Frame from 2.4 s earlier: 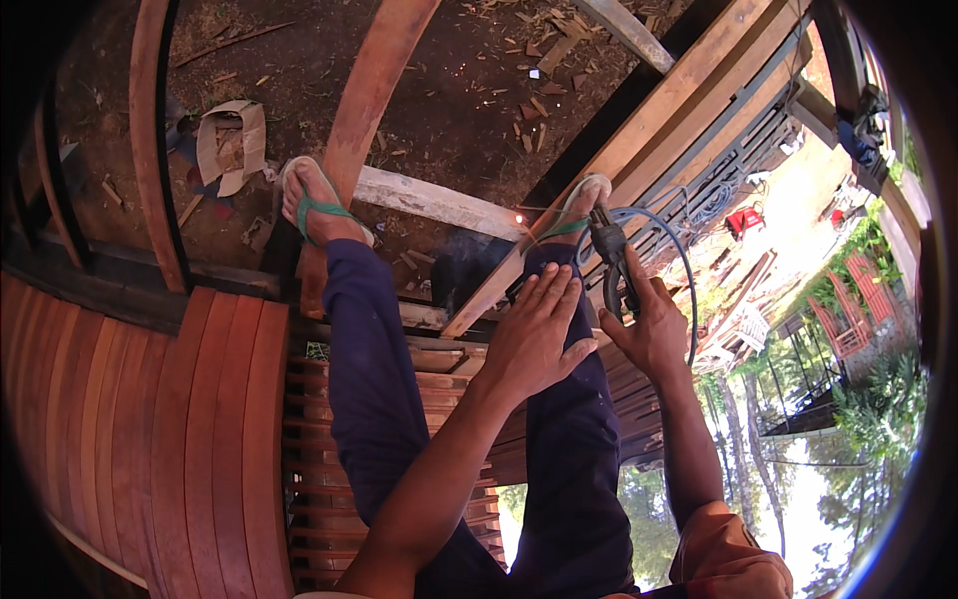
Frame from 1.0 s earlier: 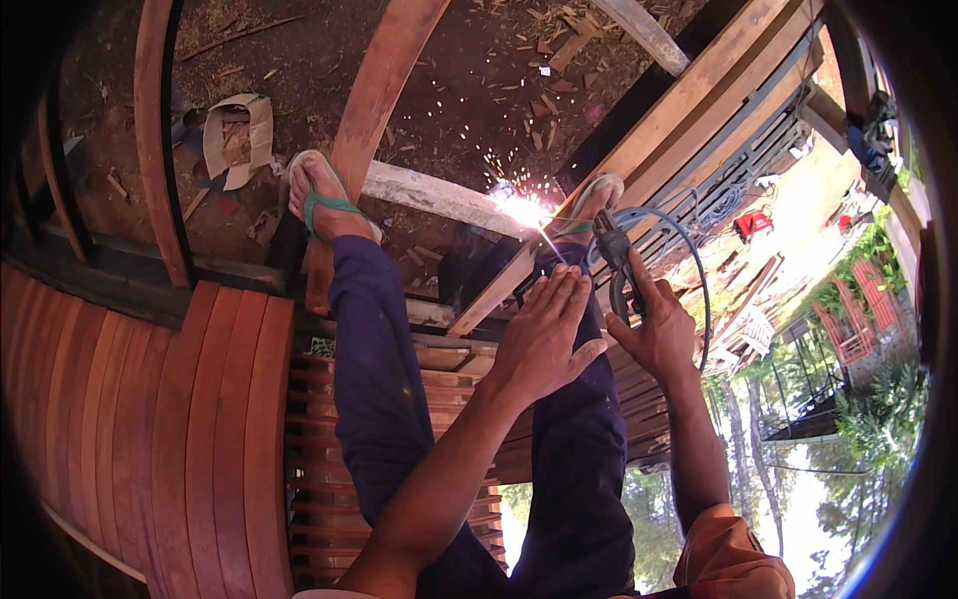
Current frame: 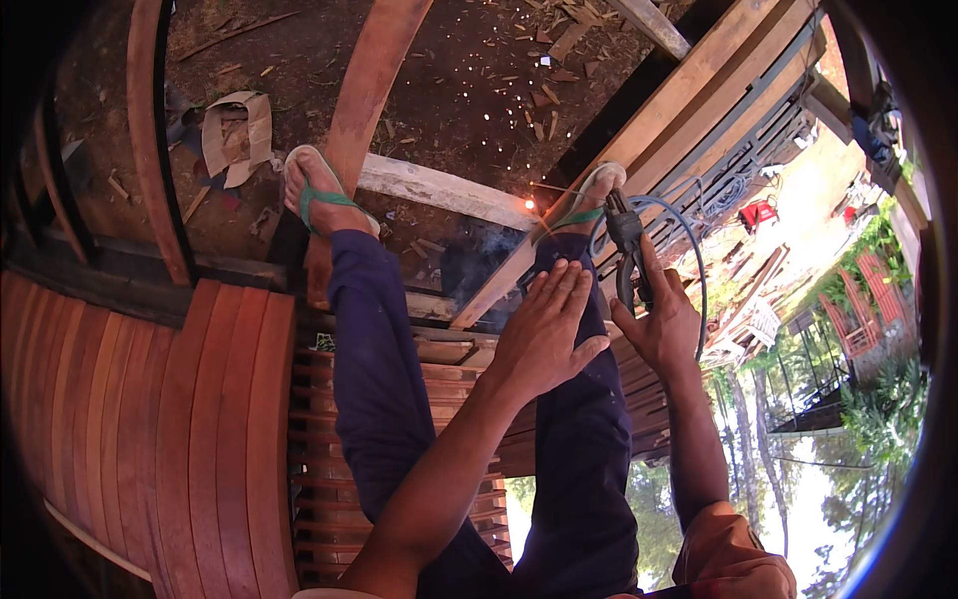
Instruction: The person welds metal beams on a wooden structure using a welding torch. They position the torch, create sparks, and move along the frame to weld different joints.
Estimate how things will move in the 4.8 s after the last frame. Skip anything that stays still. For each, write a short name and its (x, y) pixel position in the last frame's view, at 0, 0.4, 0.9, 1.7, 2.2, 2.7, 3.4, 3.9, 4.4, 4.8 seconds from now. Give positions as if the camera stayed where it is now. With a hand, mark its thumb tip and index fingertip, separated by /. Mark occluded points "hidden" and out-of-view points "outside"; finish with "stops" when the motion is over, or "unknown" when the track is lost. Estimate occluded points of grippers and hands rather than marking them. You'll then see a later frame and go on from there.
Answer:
black welding electrode holder: (627, 240) (620, 244) (615, 244) (629, 259) (618, 274) (618, 266) (618, 266) (619, 265) (615, 252) (618, 249)
left hand: (608, 340)/(581, 271) (604, 347)/(578, 273) (603, 346)/(578, 272) (607, 349)/(587, 272) (619, 375)/(615, 292) unknown
right hand: (619, 309)/(647, 236) (615, 310)/(638, 238) (609, 308)/(633, 235) (612, 327)/(648, 258) (608, 345)/(640, 273) (606, 331)/(638, 263) (609, 334)/(639, 262) (613, 329)/(641, 256) (611, 321)/(636, 247) (611, 319)/(640, 244)

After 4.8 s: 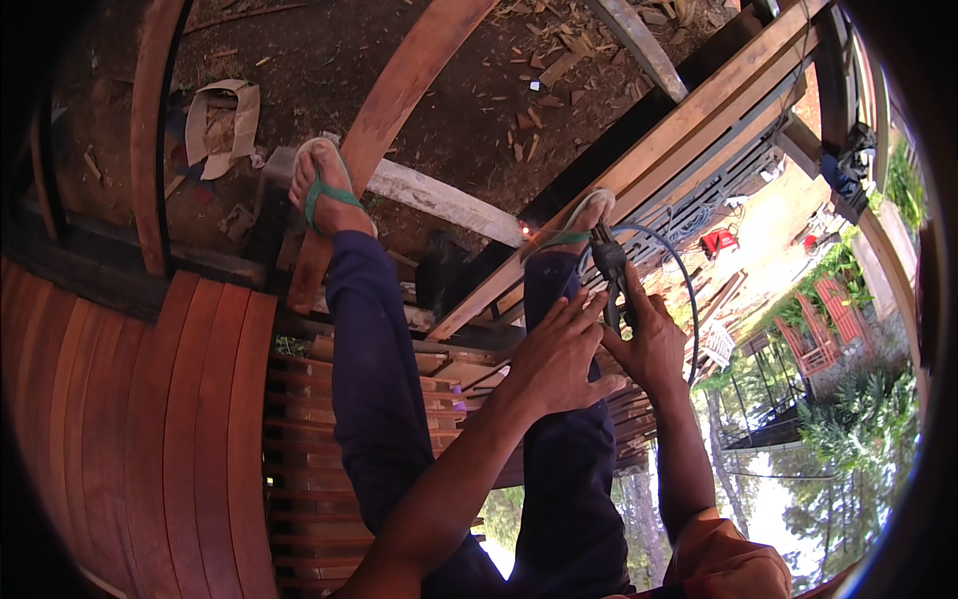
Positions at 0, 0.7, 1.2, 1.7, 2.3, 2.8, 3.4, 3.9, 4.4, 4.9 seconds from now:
black welding electrode holder: (611, 267) (608, 267) (616, 261) (604, 253) (592, 247) (589, 247) (563, 249) (598, 243) (587, 243) (585, 242)
left hand: (616, 382)/(592, 328) (614, 379)/(590, 330) (616, 380)/(594, 313) (619, 376)/(592, 309) (615, 370)/(583, 300) (616, 369)/(581, 306) (620, 386)/(589, 348) (619, 365)/(592, 305) (613, 369)/(585, 313) (613, 369)/(584, 316)
right hand: (601, 330)/(631, 263) (600, 327)/(627, 262) (606, 323)/(633, 258) (606, 317)/(622, 249) (598, 313)/(608, 239) (597, 313)/(605, 240) (596, 308)/(575, 239) (607, 308)/(616, 231) (597, 309)/(604, 232) (597, 308)/(602, 233)

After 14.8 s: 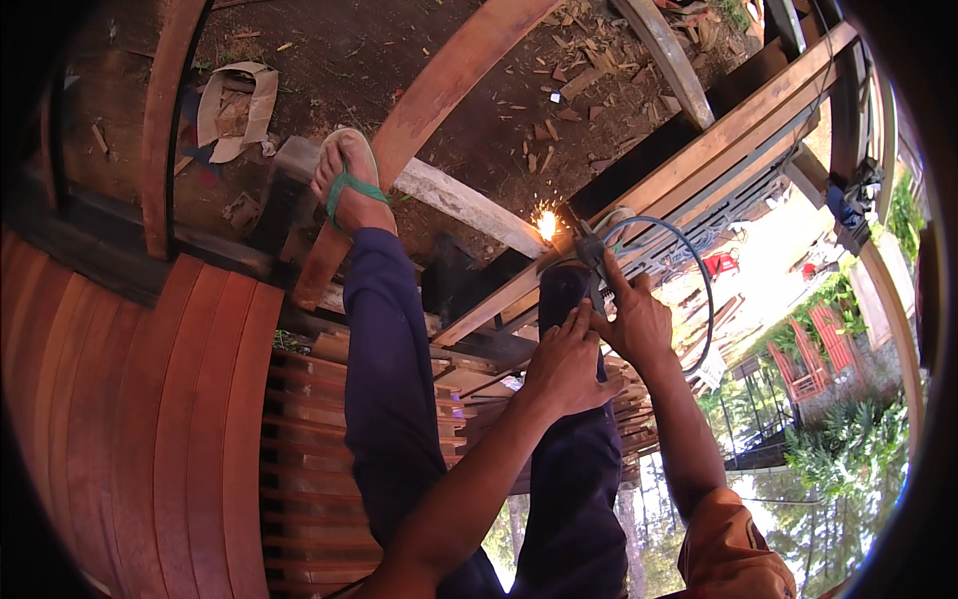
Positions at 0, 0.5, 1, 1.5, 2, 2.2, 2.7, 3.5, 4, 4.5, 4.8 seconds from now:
black welding electrode holder: (591, 259) (592, 258) (592, 260) (591, 258) (601, 260) (599, 263) (601, 268) (599, 270) (597, 270) (612, 261) (601, 277)
left hand: (617, 382)/(590, 319) (617, 380)/(588, 321) (619, 381)/(587, 329) (618, 380)/(586, 331) (622, 385)/(596, 325) (619, 386)/(596, 328) (621, 388)/(599, 330) (620, 385)/(596, 331) (623, 386)/(596, 332) (626, 380)/(599, 335) (622, 388)/(593, 348)
right hand: (590, 313)/(611, 250) (591, 314)/(609, 249) (588, 313)/(610, 250) (590, 311)/(609, 250) (592, 313)/(620, 253) (590, 315)/(617, 256) (593, 320)/(617, 260) (591, 320)/(615, 261) (593, 320)/(614, 263) (602, 322)/(628, 257) (593, 332)/(617, 273)

